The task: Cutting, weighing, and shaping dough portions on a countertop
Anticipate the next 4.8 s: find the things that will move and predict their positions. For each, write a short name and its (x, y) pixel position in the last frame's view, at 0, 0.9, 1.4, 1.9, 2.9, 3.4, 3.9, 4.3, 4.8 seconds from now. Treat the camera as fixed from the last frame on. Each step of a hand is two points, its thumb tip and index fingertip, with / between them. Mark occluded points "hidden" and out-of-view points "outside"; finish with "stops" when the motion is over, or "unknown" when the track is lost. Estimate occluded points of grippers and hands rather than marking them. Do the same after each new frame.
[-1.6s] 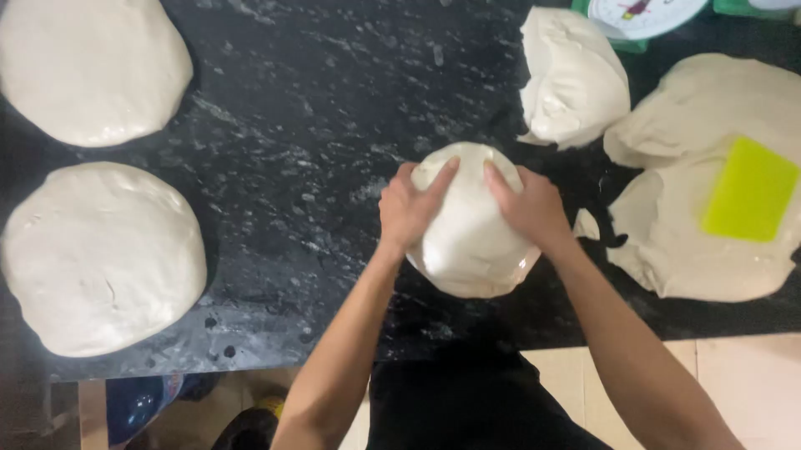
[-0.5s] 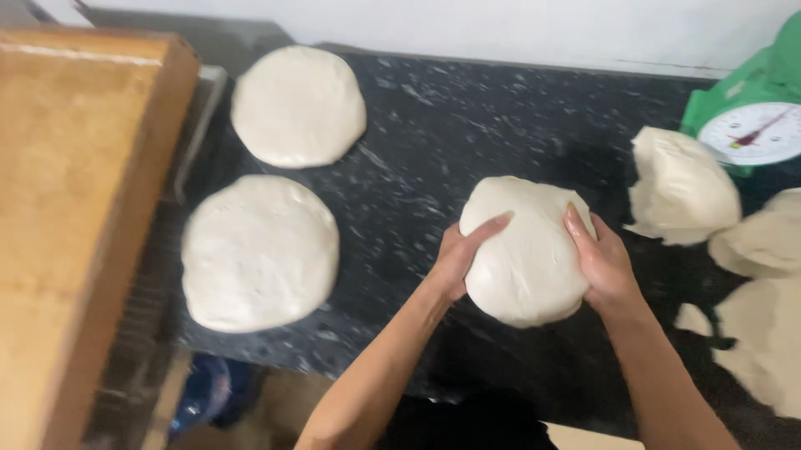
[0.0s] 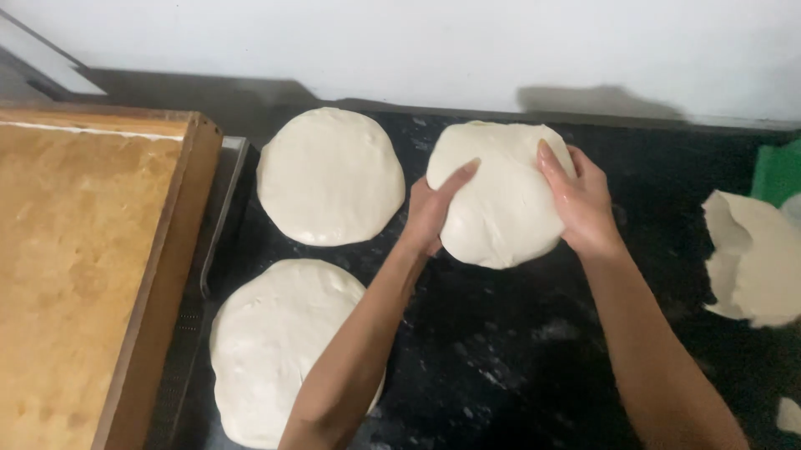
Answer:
round dough portion: (499, 194) (518, 259) (518, 258) (524, 266) (505, 200) (480, 199) (484, 192) stops
left hand: (488, 160)/(474, 169) (456, 173)/(455, 136) (447, 108)/(442, 118) (524, 194)/(485, 199) (499, 154)/(476, 163) (477, 154)/(470, 137) (480, 170)/(466, 144) (474, 164)/(446, 147) (512, 143)/(493, 125)
right hand: (530, 145)/(539, 147) (553, 221)/(557, 225) (553, 225)/(555, 225) (537, 208)/(554, 199) (540, 161)/(550, 155) (455, 192)/(458, 146) (482, 170)/(485, 138) (451, 160)/(442, 129) (495, 176)/(482, 145)

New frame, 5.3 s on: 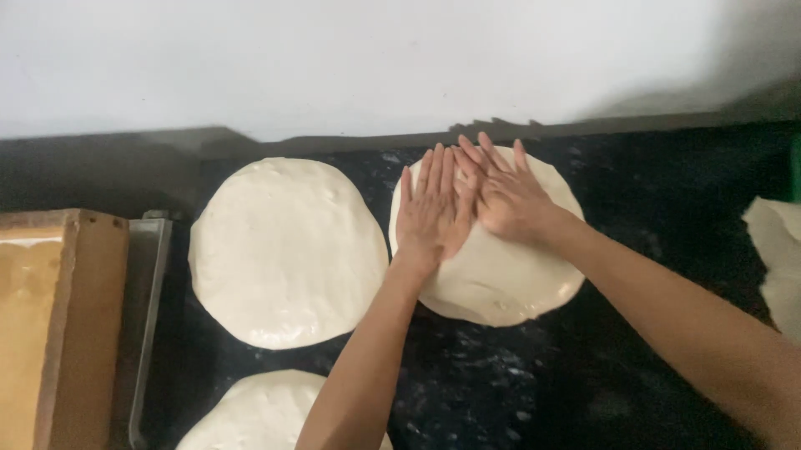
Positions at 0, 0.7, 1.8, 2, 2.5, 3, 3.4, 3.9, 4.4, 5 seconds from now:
round dough portion: (487, 235) (484, 234) (499, 245) (494, 252) (495, 248) (496, 255) (504, 256) (493, 248) (495, 254) (484, 253)
left hand: (472, 183)/(450, 155) (442, 253)/(429, 216) (548, 212)/(511, 172) (532, 199)/(495, 162) (462, 190)/(440, 157) (454, 251)/(412, 217) (499, 287)/(472, 243) (503, 279)/(484, 233) (567, 317)/(548, 263) outside/(622, 407)
right hand: (460, 192)/(450, 154) (437, 223)/(433, 186) (496, 231)/(494, 168) (491, 201)/(492, 164) (453, 197)/(446, 156) (413, 210)/(418, 173) (457, 194)/(460, 155) (484, 224)/(483, 183) (539, 255)/(534, 213) outside

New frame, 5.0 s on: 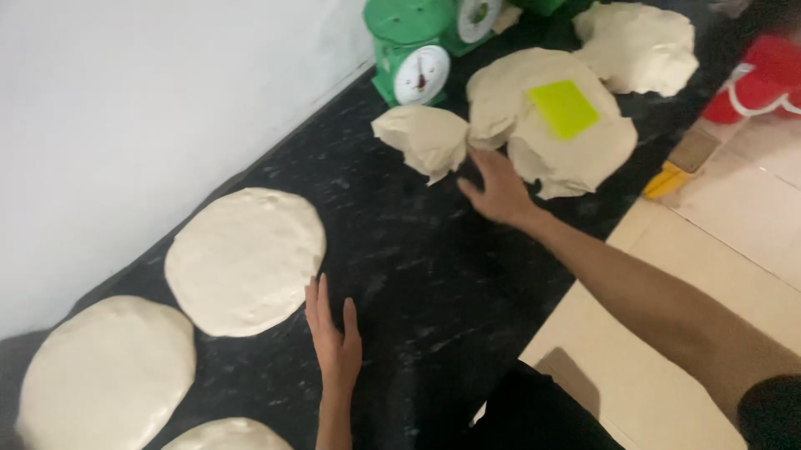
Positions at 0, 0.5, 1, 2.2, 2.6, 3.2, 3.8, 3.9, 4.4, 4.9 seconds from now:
round dough portion: hidden hidden hidden hidden (595, 126) (598, 129) (593, 133) (593, 134) (616, 127) (592, 149)
yellow-green plastic dough scraper: (563, 109) (576, 97) (674, 48) outside (548, 90) (537, 132) (569, 80) (560, 88) (579, 59) (588, 94)
small dough scrap: hidden (515, 192) (548, 88) (632, 1) stops
left hand: (349, 302)/(325, 275) (532, 187)/(511, 173) (593, 62)/(586, 61) (512, 111)/(501, 114) (555, 121)/(518, 136) (571, 140)/(556, 155) (588, 112)/(552, 111) (587, 117)/(551, 116) (591, 149)/(563, 142) (590, 110)/(563, 113)
right hand: (460, 182)/(466, 146) (553, 109)/(572, 71) (652, 53)/(647, 56) (661, 15)/(643, 16) (539, 100)/(535, 92) (531, 145)/(525, 141) (567, 91)/(571, 82) (557, 101)/(558, 95) (555, 77)/(559, 75) (579, 110)/(586, 106)

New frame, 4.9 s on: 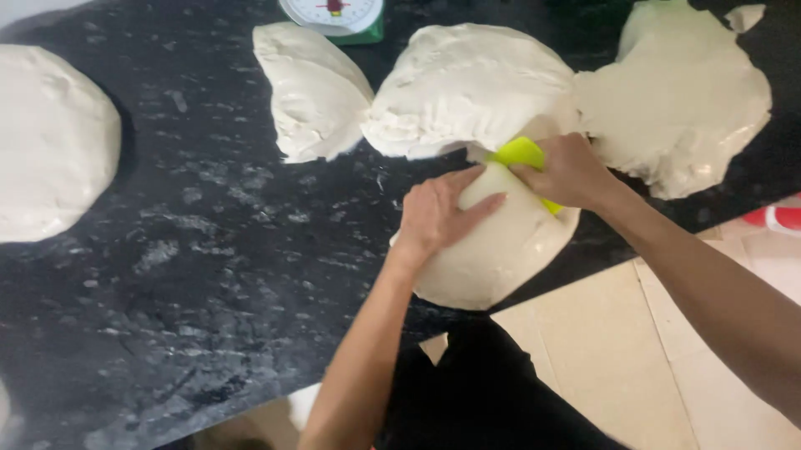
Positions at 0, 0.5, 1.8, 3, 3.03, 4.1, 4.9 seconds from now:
round dough portion: (488, 236) (474, 257) (347, 283) (318, 306) (317, 302) (312, 295) outside
yellow-green plastic dough scraper: (527, 165) (571, 192) (426, 211) (409, 208) (438, 205) (478, 230) (478, 230)
left hand: (499, 198)/(483, 171) (492, 199)/(450, 165) (289, 254)/(270, 230) (255, 280)/(256, 249) (251, 279)/(251, 249) (269, 284)/(256, 253) outside
right hand: (516, 172)/(535, 168) (557, 183)/(591, 192) (429, 203)/(442, 210) (409, 199)/(422, 190) (426, 202)/(442, 196) (340, 243)/(348, 198) outside

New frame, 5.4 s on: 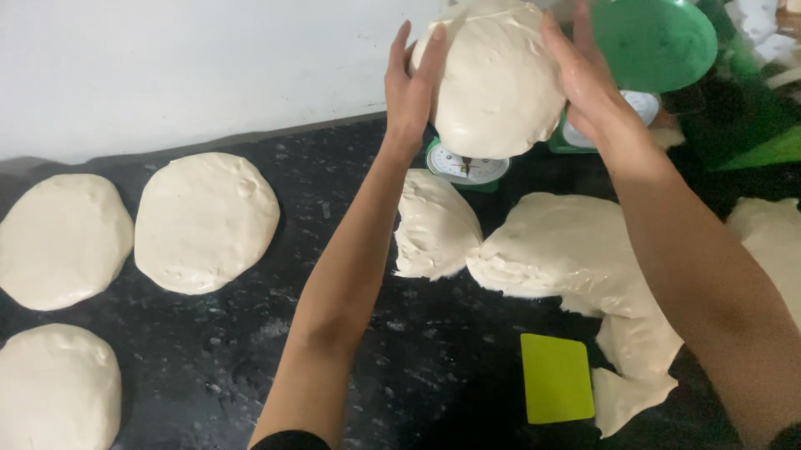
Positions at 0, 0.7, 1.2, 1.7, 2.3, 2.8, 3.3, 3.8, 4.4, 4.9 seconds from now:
round dough portion: (492, 77) (482, 132) (482, 132) (482, 132) (482, 132) (482, 132) (496, 64) (503, 189) (340, 408) (326, 418)
yellow-green plastic dough scraper: (557, 379) (557, 379) (539, 375) (623, 391) (584, 361) (608, 292) stops
small pointed dough piece: (609, 419) (609, 419) (609, 419) (607, 407) (463, 377) (383, 366) (383, 366) (383, 366) hidden hidden
left hand: (435, 43)/(407, 20) (384, 203)/(377, 184) (502, 341)/(505, 319) (611, 437)/(602, 400) (470, 398)/(454, 371) (386, 207)/(380, 184) (467, 19)/(451, 32) (510, 163)/(446, 118) (296, 381)/(283, 362) (312, 386)/(319, 358)
right hand: (550, 18)/outside (535, 331)/(562, 316) (517, 388)/(576, 321) (631, 412)/(641, 399) (573, 358)/(595, 348) (593, 122)/(605, 109) (519, 25)/(527, 17) (566, 139)/(527, 100) (378, 370)/(402, 326) (341, 357)/(369, 342)

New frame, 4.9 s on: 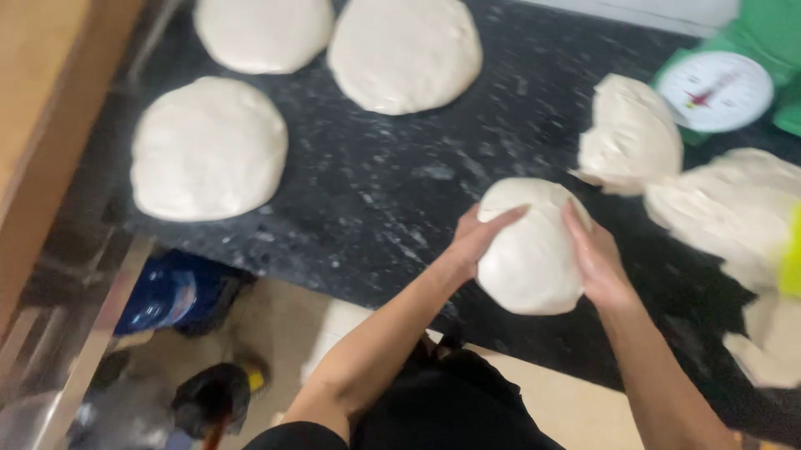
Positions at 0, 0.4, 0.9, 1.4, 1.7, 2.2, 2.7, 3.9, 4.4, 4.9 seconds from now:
round dough portion: (531, 245) (413, 202) (326, 201) (351, 198) (352, 200) (358, 184) (366, 195) (358, 199) (338, 188) (335, 184)
left hand: (540, 208)/(510, 203) (379, 156)/(373, 152) (283, 151)/(299, 128) (359, 180)/(364, 143) (351, 137)/(364, 116) (359, 97)/(362, 78) (421, 150)/(440, 129) (332, 207)/(328, 174) (300, 172)/(291, 148) (296, 137)/(297, 122)
right hand: (560, 202)/(560, 212) (433, 154)/(442, 158) (374, 163)/(383, 142) (365, 180)/(383, 141) (353, 167)/(369, 123) (327, 140)/(348, 98) (386, 156)/(400, 118) (332, 199)/(349, 165) (296, 176)/(292, 140) (309, 161)/(299, 126)

